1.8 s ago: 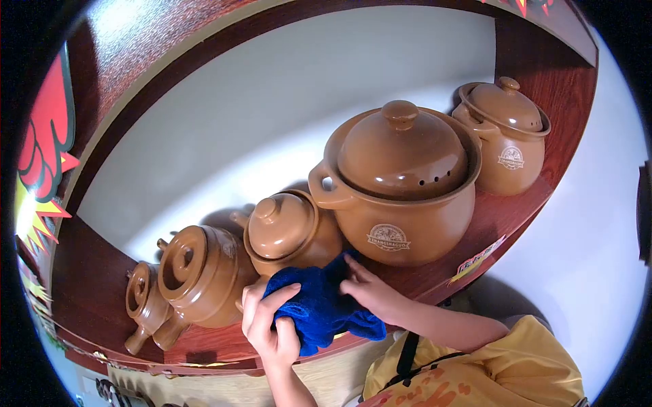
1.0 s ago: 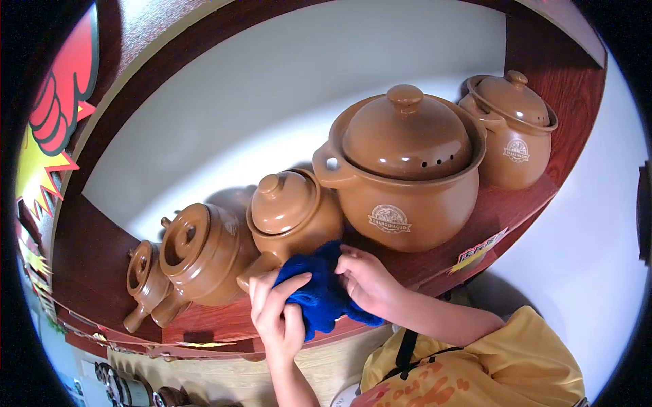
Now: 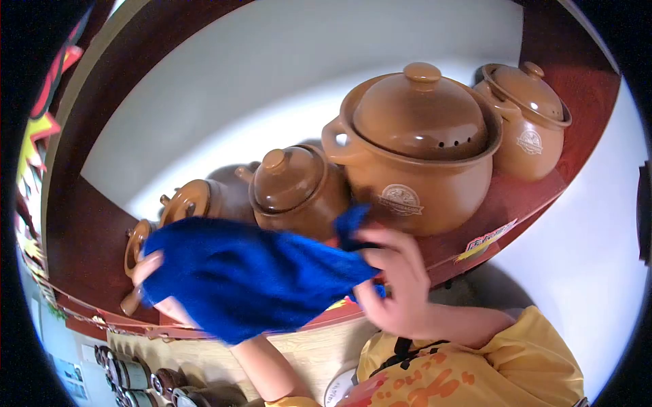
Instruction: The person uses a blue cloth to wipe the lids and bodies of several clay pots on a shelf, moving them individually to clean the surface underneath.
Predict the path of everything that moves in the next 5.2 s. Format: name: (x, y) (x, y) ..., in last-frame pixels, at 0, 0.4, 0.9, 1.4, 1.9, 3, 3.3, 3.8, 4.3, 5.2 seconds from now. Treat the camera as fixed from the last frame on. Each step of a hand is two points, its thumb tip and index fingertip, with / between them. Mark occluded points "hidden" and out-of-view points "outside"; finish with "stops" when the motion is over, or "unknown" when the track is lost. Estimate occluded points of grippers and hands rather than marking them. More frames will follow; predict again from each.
blue cloth: (255, 277) (343, 262) (341, 267) (359, 266) (378, 258) (377, 256) (367, 159) (236, 188) (269, 161) (310, 186)
left hand: (200, 259)/(180, 250) (316, 264)/(323, 249) (325, 270)/(335, 254) (332, 276)/(339, 260) (348, 275)/(360, 260) (337, 286)/(321, 233) (349, 287)/(336, 227) (175, 187)/(164, 163) (236, 108)/(231, 109) (332, 243)/(299, 264)
right hand: (354, 283)/(353, 259) (372, 274)/(375, 239) (357, 256)/(361, 226) (399, 278)/(405, 248) (410, 270)/(421, 243) (428, 145)/(392, 145) (377, 14)/(327, 19) (294, 166)/(293, 73) (312, 73)/(306, 60) (325, 96)/(301, 90)

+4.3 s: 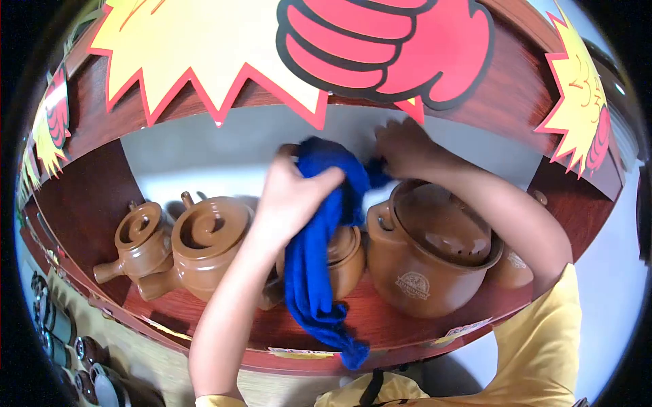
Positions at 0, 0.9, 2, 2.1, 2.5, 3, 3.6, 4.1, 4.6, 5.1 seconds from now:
blue cloth: (324, 219) (350, 252) (354, 212) (352, 212) (374, 218) (358, 208) (362, 203) (391, 208) (459, 281) (507, 293)
left hand: (333, 169)/(319, 163) (353, 304)/(318, 313) (344, 232)/(323, 206) (345, 234)/(322, 205) (345, 233)/(323, 206) (345, 234)/(323, 208) (344, 232)/(323, 207) (344, 234)/(316, 203) (343, 233)/(333, 218) (343, 236)/(334, 220)
right hand: (380, 159)/(379, 145) (380, 181)/(360, 166) (366, 219)/(367, 195) (362, 220)/(352, 200) (364, 236)/(339, 230) (373, 216)/(354, 209) (364, 205)/(348, 202) (394, 178)/(389, 181) (499, 295)/(480, 253) (595, 309)/(575, 246)

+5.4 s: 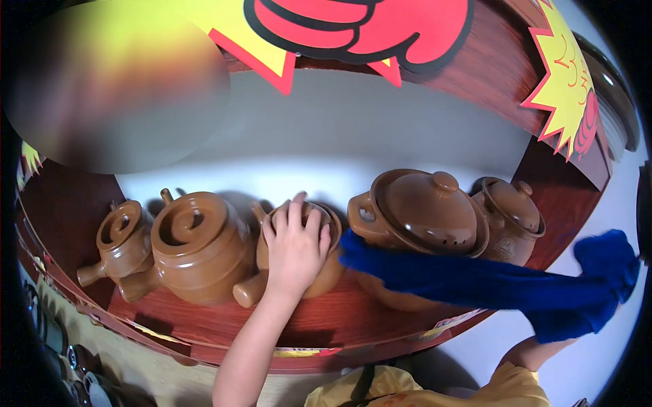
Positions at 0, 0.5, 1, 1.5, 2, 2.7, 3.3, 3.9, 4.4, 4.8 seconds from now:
blue cloth: (520, 288) (545, 259) (504, 270) (437, 300) (408, 318) (367, 268) (397, 290) (372, 292) (368, 293) (367, 299)
left hand: (323, 229)/(314, 210) (438, 382)/(440, 341) (384, 337)/(386, 318) (365, 329)/(356, 293) (387, 319)/(379, 300) (346, 181)/(346, 165) (388, 262)/(382, 232) (388, 240)/(371, 218) (383, 247)/(361, 217) (382, 245)/(368, 214)
right hand: (619, 278)/(607, 222) (577, 253)/(557, 208) (583, 269)/(572, 245) (481, 286)/(499, 270) (421, 327)/(438, 304) (386, 277)/(399, 252) (400, 302)/(400, 300) (398, 299)/(397, 293) (399, 300)/(399, 295) (395, 300)/(395, 299)

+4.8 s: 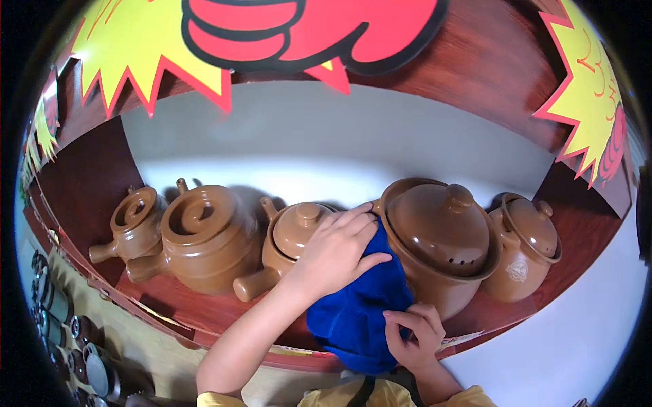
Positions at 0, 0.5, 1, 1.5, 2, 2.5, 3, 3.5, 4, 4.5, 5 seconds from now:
blue cloth: (362, 310) (382, 322) (366, 306) (360, 316) (353, 313) (366, 314) (372, 307) (365, 323) (425, 350) (427, 382) (450, 362)
left hand: (384, 257)/(374, 223) (377, 302)/(385, 280) (352, 247)/(349, 247) (419, 321)/(418, 286) (401, 297)/(378, 265) (428, 319)/(415, 283) (416, 284)/(385, 246) (399, 356)/(380, 335) (407, 368)/(390, 338) (396, 392)/(395, 368) (394, 379)/(387, 352)
right hand: (390, 315)/(389, 314) (417, 310)/(421, 309) (405, 308)/(407, 303) (447, 323)/(453, 321) (439, 325)/(445, 318) (437, 328)/(444, 321) (440, 325)/(447, 319) (437, 329)/(442, 324) (507, 345)/(510, 341) (531, 369)/(539, 346) outside/(507, 361)

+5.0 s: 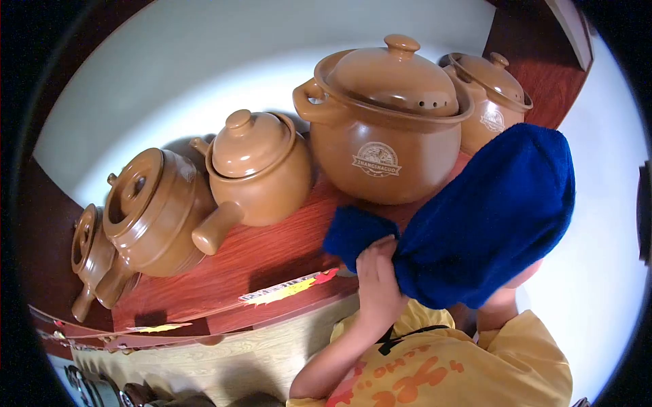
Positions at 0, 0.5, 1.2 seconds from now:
blue cloth: (474, 224) (379, 259) (397, 259)
left hand: (417, 270)/(394, 241) (411, 280)/(369, 255) (411, 295)/(388, 269)
right hand: (547, 261)/(539, 201) (344, 227)/(338, 197) (403, 243)/(429, 203)

